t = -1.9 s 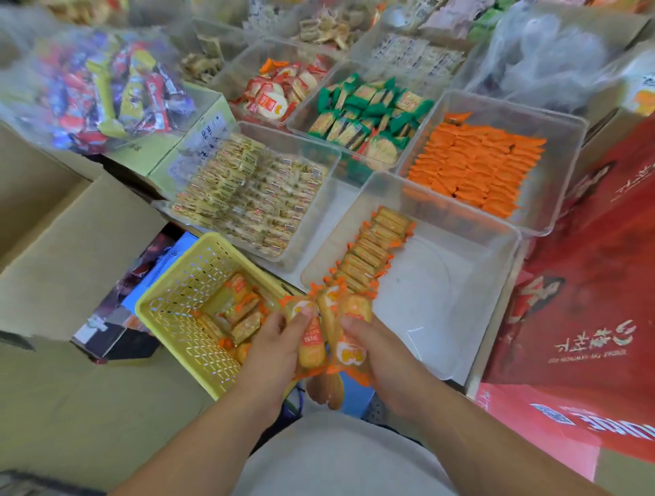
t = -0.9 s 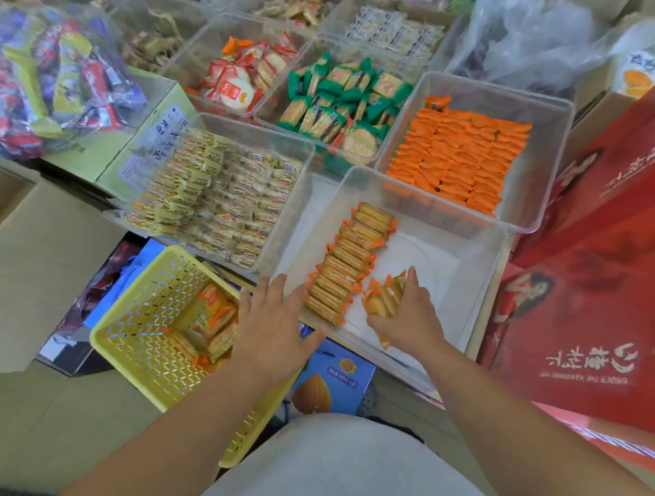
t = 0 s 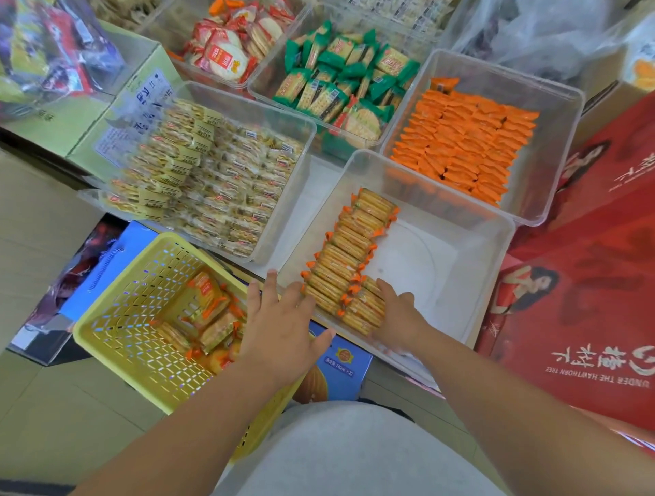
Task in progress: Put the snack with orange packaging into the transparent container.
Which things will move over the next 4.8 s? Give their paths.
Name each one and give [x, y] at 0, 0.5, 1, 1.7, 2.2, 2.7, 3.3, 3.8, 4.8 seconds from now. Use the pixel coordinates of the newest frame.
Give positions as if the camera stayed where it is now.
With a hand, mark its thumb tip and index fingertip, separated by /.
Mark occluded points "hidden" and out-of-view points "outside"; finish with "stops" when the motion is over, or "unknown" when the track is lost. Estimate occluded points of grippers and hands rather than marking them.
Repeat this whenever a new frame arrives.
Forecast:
bunch of orange-wrapped snack packets: [220, 335] [220, 335] [220, 335] [220, 335] [222, 353] [241, 351] [227, 357] [230, 360] [211, 369]
small bunch of orange-wrapped snack packets: hidden hidden hidden hidden hidden hidden [200, 346] [200, 348] [148, 366]
left hand: [333, 327]/[310, 300] [334, 327]/[309, 305] [327, 329]/[307, 298] [194, 339]/[194, 310] [184, 339]/[189, 331] [202, 326]/[214, 299] [199, 338]/[212, 306] [207, 335]/[221, 314] [164, 326]/[143, 338]
right hand: [375, 332]/[380, 279] [360, 327]/[378, 277] [356, 324]/[375, 272] [282, 321]/[291, 294] [221, 362]/[248, 321] [251, 368]/[267, 324] [220, 365]/[238, 363] [211, 383]/[241, 356] [186, 394]/[221, 345]

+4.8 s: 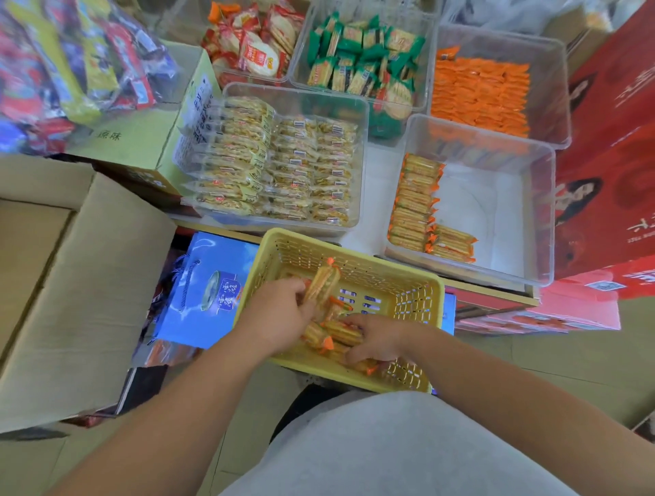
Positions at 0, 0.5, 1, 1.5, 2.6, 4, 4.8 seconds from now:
bunch of orange-wrapped snack packets: [346, 336] [387, 268] [450, 259] [500, 261] [480, 242] [446, 219] [441, 218]
small bunch of orange-wrapped snack packets: [315, 336] [325, 321] [446, 315] [503, 313] [475, 300] [425, 247] [412, 238]
left hand: [312, 301]/[305, 312] [305, 296]/[321, 294] [432, 266]/[436, 270] [480, 264]/[489, 269] [466, 249]/[462, 233] [446, 248]/[401, 213] [428, 238]/[377, 206]
right hand: [341, 360]/[339, 317] [398, 273]/[376, 262] [456, 281]/[434, 248] [524, 267]/[488, 243] [494, 239]/[456, 234] [445, 214]/[447, 191] [445, 212]/[441, 188]

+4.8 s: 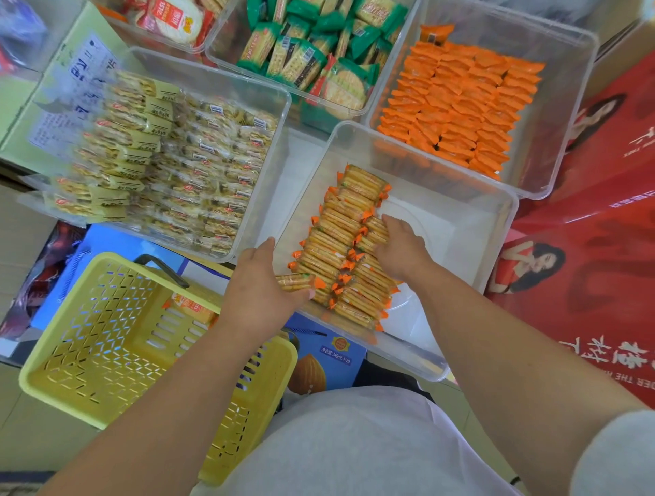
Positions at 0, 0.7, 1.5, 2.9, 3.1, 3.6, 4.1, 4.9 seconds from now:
small bunch of orange-wrapped snack packets: [297, 282] [297, 281] [144, 320] [197, 320] [183, 318] [87, 380] [221, 345] [360, 254]
left hand: [313, 288]/[268, 234] [314, 286]/[269, 234] [164, 321]/[151, 334] [196, 335]/[189, 307] [194, 330]/[174, 324] [92, 361]/[114, 345] [200, 314]/[213, 305] [360, 236]/[370, 232]
right hand: [376, 246]/[386, 213] [362, 250]/[402, 222] [271, 315]/[279, 288] [247, 379]/[237, 372] [254, 371]/[241, 349] [209, 373]/[213, 350] [238, 331]/[214, 312] [351, 265]/[342, 233]

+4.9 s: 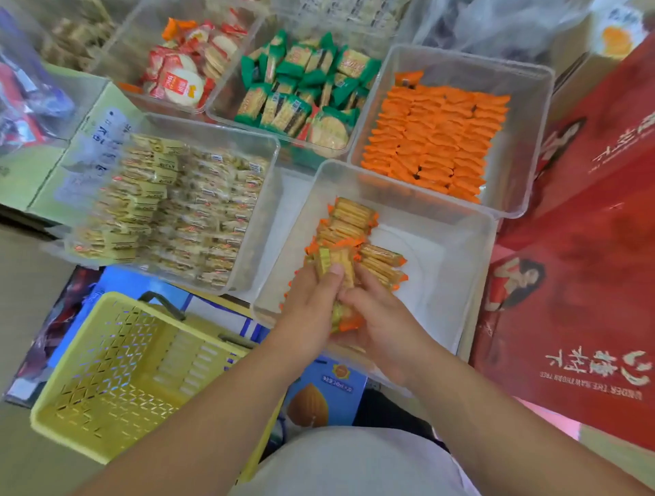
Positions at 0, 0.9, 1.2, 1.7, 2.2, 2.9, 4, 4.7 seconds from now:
small bunch of orange-wrapped snack packets: [338, 278] [398, 233] [390, 234] [397, 237] [379, 233] [389, 236] stops
left hand: [336, 262]/[350, 258] [384, 290]/[387, 247] [377, 293]/[382, 246] [323, 261]/[297, 205] [318, 261]/[292, 203] [292, 252]/[288, 208] [296, 251]/[284, 210] [296, 262]/[272, 220]
right hand: [331, 289]/[323, 260] [417, 256]/[416, 224] [405, 254]/[405, 221] [405, 241]/[438, 243] [363, 245]/[402, 223] [368, 263]/[386, 261] [384, 232]/[415, 225] [374, 285]/[382, 299]

